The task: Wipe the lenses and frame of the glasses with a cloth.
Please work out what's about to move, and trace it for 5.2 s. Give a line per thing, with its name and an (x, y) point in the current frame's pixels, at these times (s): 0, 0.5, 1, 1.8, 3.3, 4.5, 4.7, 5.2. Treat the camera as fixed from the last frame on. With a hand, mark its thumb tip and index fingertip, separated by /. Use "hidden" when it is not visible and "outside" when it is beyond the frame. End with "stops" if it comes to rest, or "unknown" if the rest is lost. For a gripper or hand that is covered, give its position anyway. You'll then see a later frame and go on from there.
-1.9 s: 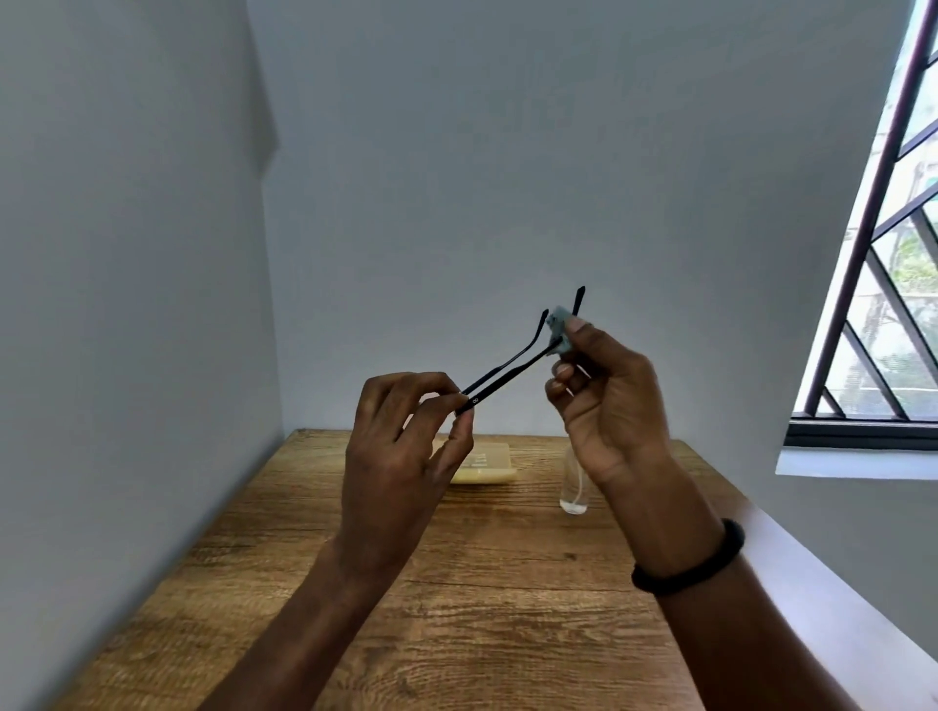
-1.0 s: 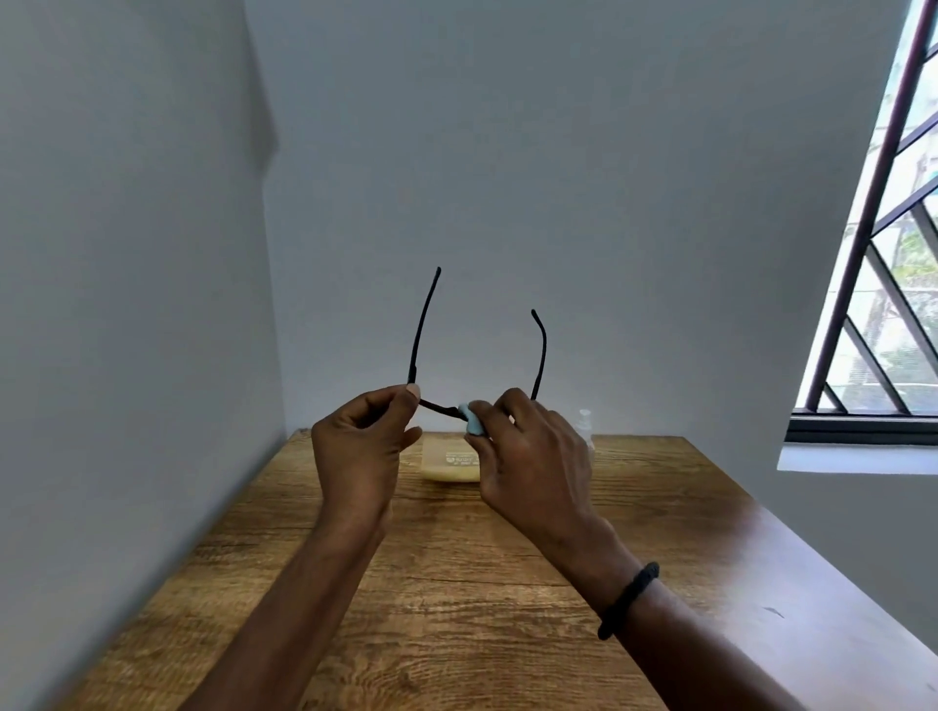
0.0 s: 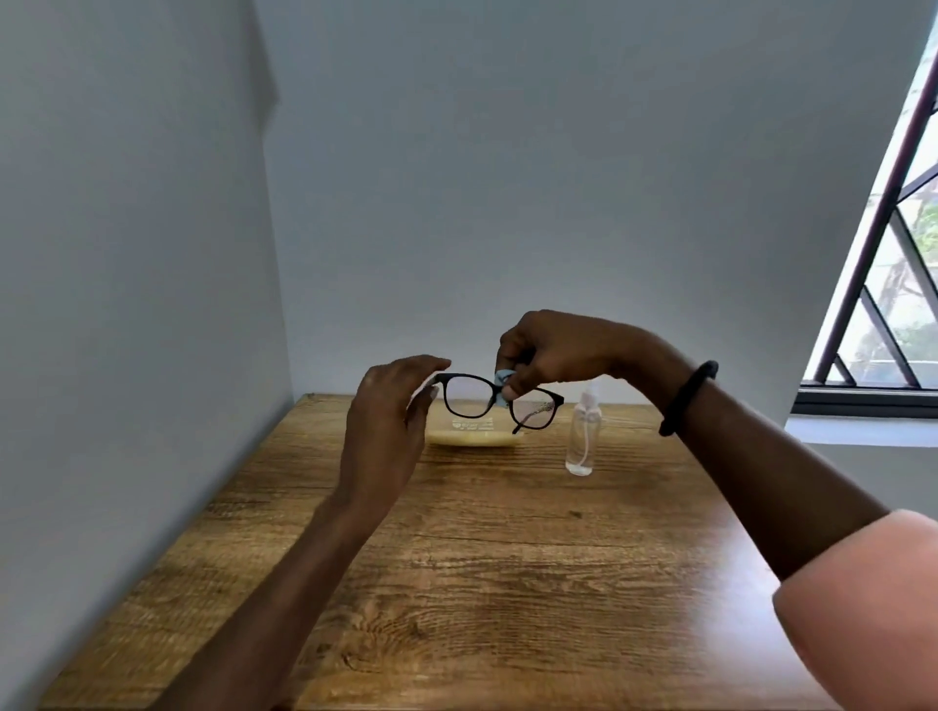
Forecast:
black-framed glasses: (501, 399) (504, 400) (490, 399) (480, 396) (464, 397) (453, 390) (485, 369) (485, 368)
light blue cleaning cloth: (504, 386) (508, 384) (471, 375) (473, 411) (454, 377) (441, 377) (447, 399) (549, 347)
left hand: (428, 389)/(445, 359) (432, 396)/(439, 379) (428, 399)/(431, 379) (413, 397)/(421, 376) (432, 385)/(437, 369) (414, 383)/(424, 364) (413, 380)/(422, 362) (401, 371)/(406, 356)
right hand: (503, 397)/(505, 392) (510, 395)/(513, 389) (481, 380)/(473, 359) (504, 429)/(485, 399) (467, 388)/(468, 375) (456, 393)/(456, 377) (461, 417)/(457, 398) (561, 353)/(561, 347)

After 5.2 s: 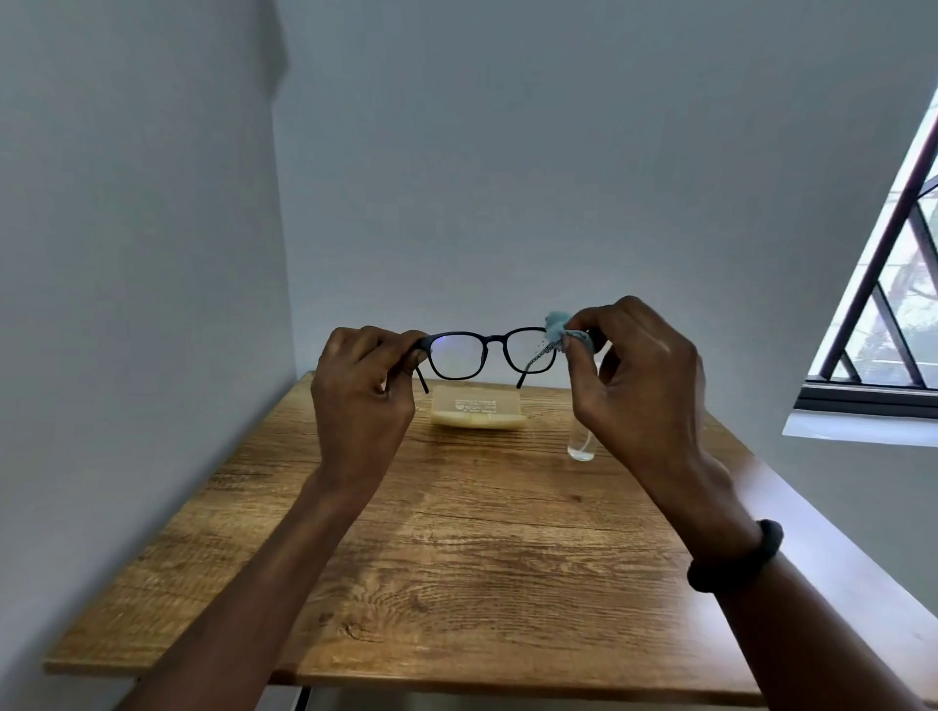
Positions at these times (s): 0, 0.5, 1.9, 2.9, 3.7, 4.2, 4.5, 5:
black-framed glasses: (494, 349) (496, 354) (505, 351) (502, 362) (496, 371) (492, 369) (500, 365) (506, 366)
light blue cleaning cloth: (560, 330) (514, 351) (551, 339) (543, 345) (505, 356) (492, 353) (509, 351) (526, 350)
left hand: (409, 349)/(414, 335) (414, 346)/(421, 333) (419, 349)/(424, 329) (418, 358)/(426, 338) (417, 366)/(429, 344) (421, 360)/(431, 338) stops
right hand: (572, 336)/(572, 331) (526, 363)/(524, 353) (561, 351)/(562, 340) (558, 357)/(559, 351) (519, 370)/(519, 358) (505, 363)/(505, 352) (522, 361)/(523, 349) (543, 354)/(541, 346)

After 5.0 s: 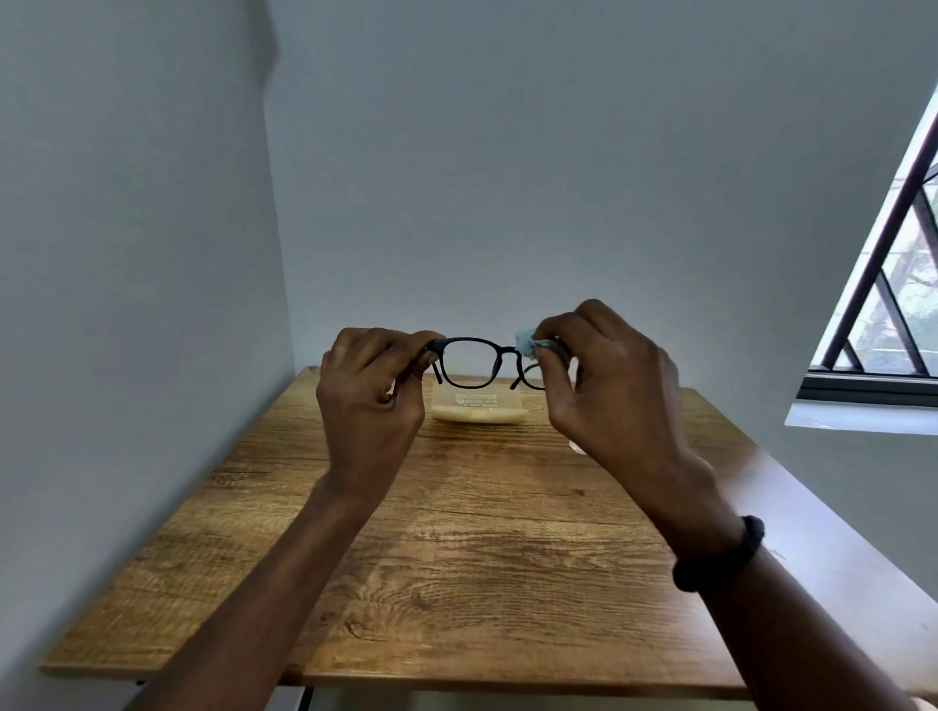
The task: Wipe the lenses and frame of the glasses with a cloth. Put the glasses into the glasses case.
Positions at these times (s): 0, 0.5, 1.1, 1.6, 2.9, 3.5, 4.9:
black-framed glasses: (507, 359) (517, 361) (520, 361) (524, 353) (535, 330) (556, 321) (495, 332)
light blue cleaning cloth: (528, 343) (570, 452) (578, 486) stops
left hand: (419, 352)/(429, 333) (431, 353)/(437, 334) (434, 354)/(440, 335) (434, 347)/(437, 325) (452, 328)/(446, 304) (464, 326)/(461, 295) (444, 394)/(436, 389)
right hand: (544, 347)/(542, 338) (577, 447)/(576, 444) (619, 382)/(613, 364) (604, 342)/(594, 329) (628, 317)/(616, 309) (641, 308)/(644, 293) (548, 344)/(540, 335)

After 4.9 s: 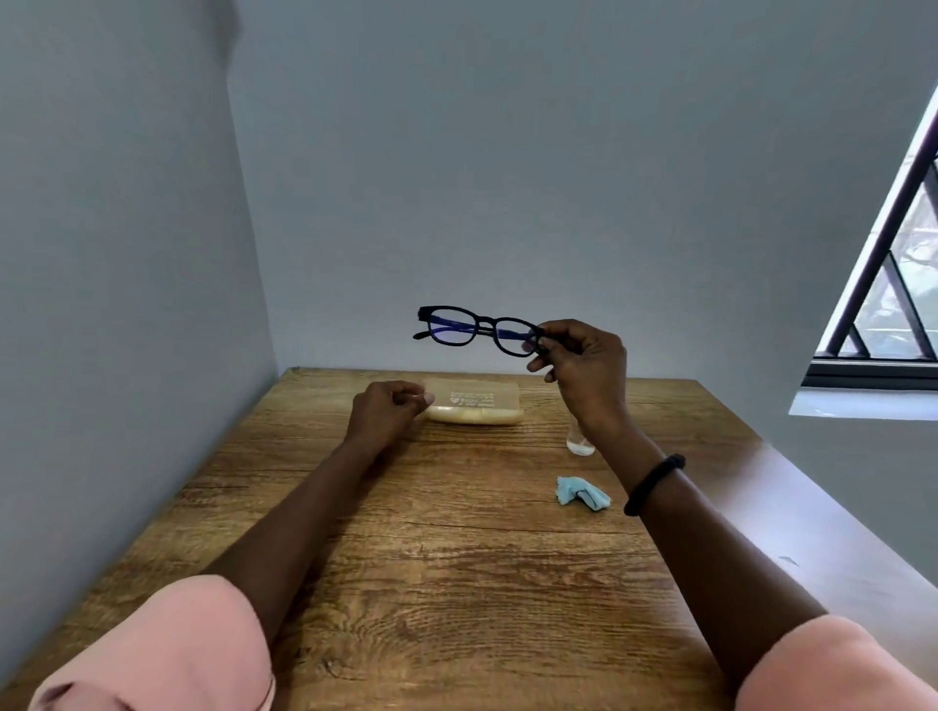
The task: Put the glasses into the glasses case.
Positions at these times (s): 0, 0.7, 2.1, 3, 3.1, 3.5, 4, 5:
black-framed glasses: (484, 330) (467, 388) (462, 426) (464, 427) (463, 427) (465, 423) stops
pale yellow glasses case: (473, 406) (456, 422) (456, 427) (457, 427) (456, 427) (458, 423) (459, 419) (459, 401)
left hand: (432, 396)/(425, 390) (416, 448)/(412, 440) (425, 455)/(408, 394) (427, 450)/(410, 399) (427, 447)/(410, 399) (429, 439)/(419, 414) (427, 437)/(417, 411) (424, 408)/(409, 384)
right hand: (542, 341)/(533, 332) (525, 392)/(513, 387) (519, 425)/(510, 421) (523, 424)/(505, 419) (525, 426)/(509, 418) (524, 427)/(512, 419) (526, 424)/(517, 412) (567, 411)/(553, 405)

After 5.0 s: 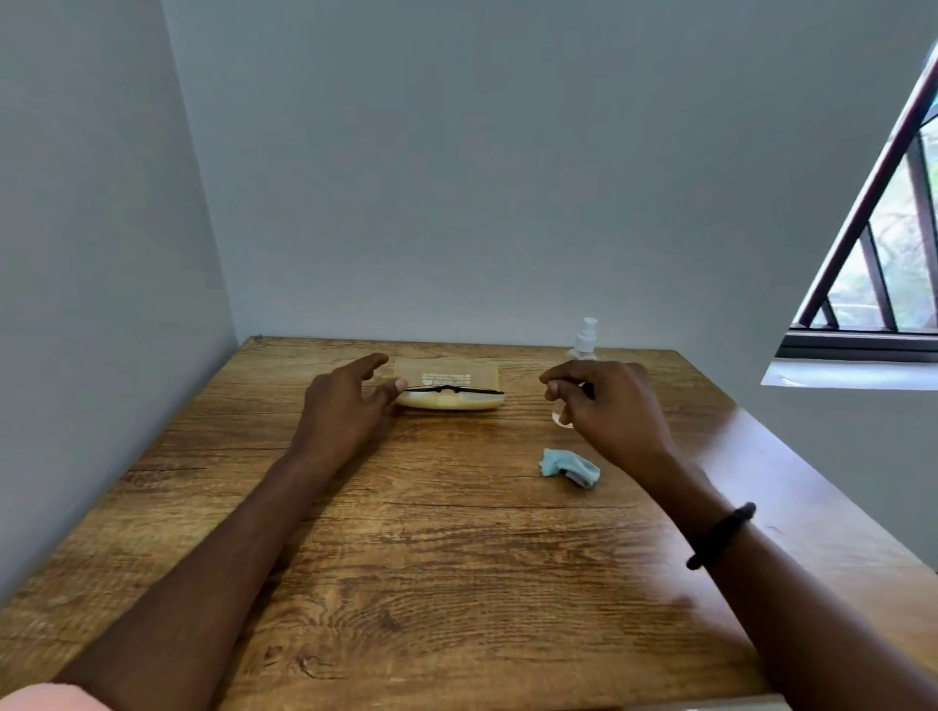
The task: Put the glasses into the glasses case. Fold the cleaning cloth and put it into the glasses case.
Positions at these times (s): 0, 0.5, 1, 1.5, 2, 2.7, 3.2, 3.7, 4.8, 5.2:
light blue cleaning cloth: (569, 466) (560, 467) (526, 422) (492, 393) (495, 395) (486, 415) (488, 403) (480, 387) (487, 484) (503, 569)
left hand: (402, 379)/(385, 353) (472, 398)/(477, 379) (496, 412)/(495, 382) (469, 376)/(476, 365) (463, 375)/(471, 363) (473, 388)/(473, 380) (455, 383)/(461, 373) (433, 364)/(435, 360) (409, 513)/(420, 500) (419, 655)/(419, 633)
right hand: (558, 381)/(542, 376) (549, 447)/(547, 439) (524, 395)/(523, 395) (515, 382)/(517, 381) (515, 374)/(504, 377) (512, 385)/(487, 389) (525, 374)/(511, 377) (546, 357)/(537, 355) (566, 518)/(576, 508) (611, 617)/(608, 602)

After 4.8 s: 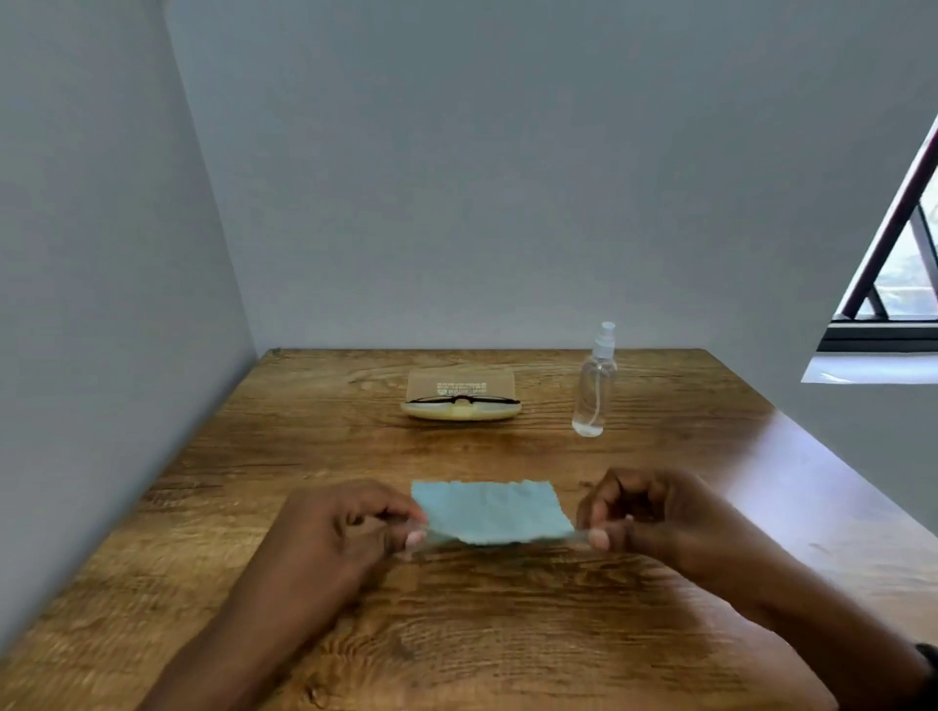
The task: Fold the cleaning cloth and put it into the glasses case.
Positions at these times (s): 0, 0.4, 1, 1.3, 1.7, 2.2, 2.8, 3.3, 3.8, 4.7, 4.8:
light blue cleaning cloth: (492, 513) (511, 602) (511, 569) (514, 563) (511, 567) (570, 565) (443, 539) (511, 557) (528, 558) stops
left hand: (419, 535)/(428, 522) (425, 693)/(427, 667) (433, 535)/(435, 537) (439, 525)/(441, 527) (444, 525)/(449, 504) (435, 522)/(446, 515) (430, 499)/(432, 498) (519, 492)/(517, 487) (559, 508)/(555, 505) (504, 523)/(498, 505) (501, 530)/(497, 506)
right hand: (583, 542)/(594, 530) (632, 658)/(631, 634) (591, 540)/(604, 544) (591, 529)/(601, 531) (550, 521)/(548, 511) (412, 578)/(401, 554) (439, 546)/(442, 547) (526, 559)/(544, 565) (560, 585)/(581, 602) (547, 505)/(549, 493) (543, 518)/(544, 502)

